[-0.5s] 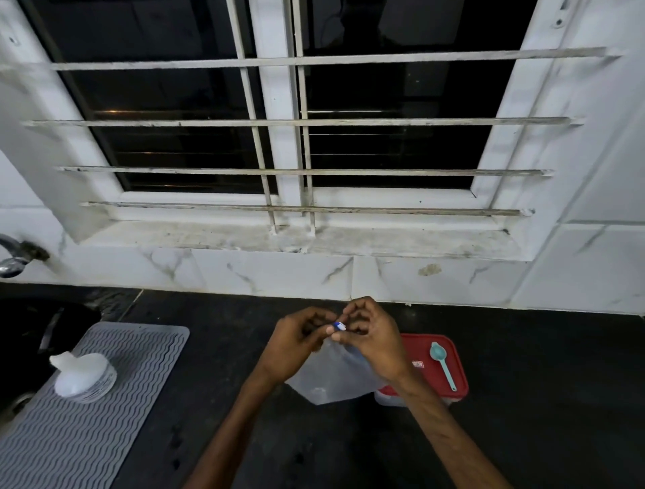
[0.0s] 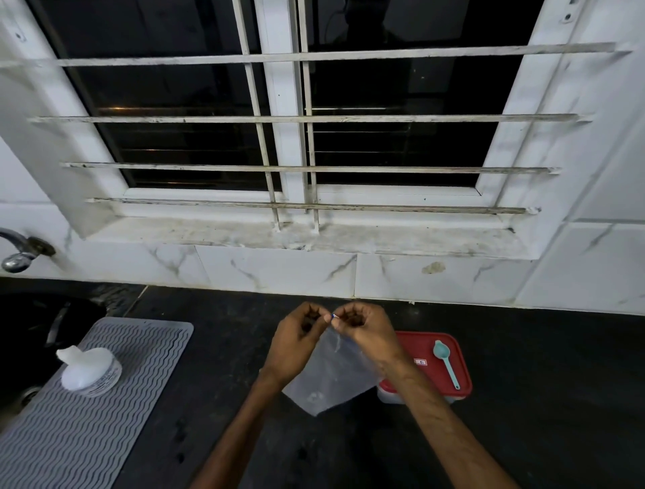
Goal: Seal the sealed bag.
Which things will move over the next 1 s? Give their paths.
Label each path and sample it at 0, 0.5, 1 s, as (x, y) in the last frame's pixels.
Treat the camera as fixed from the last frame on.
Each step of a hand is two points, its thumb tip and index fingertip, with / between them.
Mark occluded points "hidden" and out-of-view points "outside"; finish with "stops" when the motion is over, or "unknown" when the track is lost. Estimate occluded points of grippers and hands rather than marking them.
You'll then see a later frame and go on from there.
clear plastic zip bag with blue seal: (331, 371) (314, 365) (317, 374)
left hand: (328, 317)/(330, 318) (274, 302)/(280, 308) (294, 348)/(295, 322)
right hand: (329, 321)/(332, 316) (363, 327)/(364, 321) (342, 340)/(351, 324)

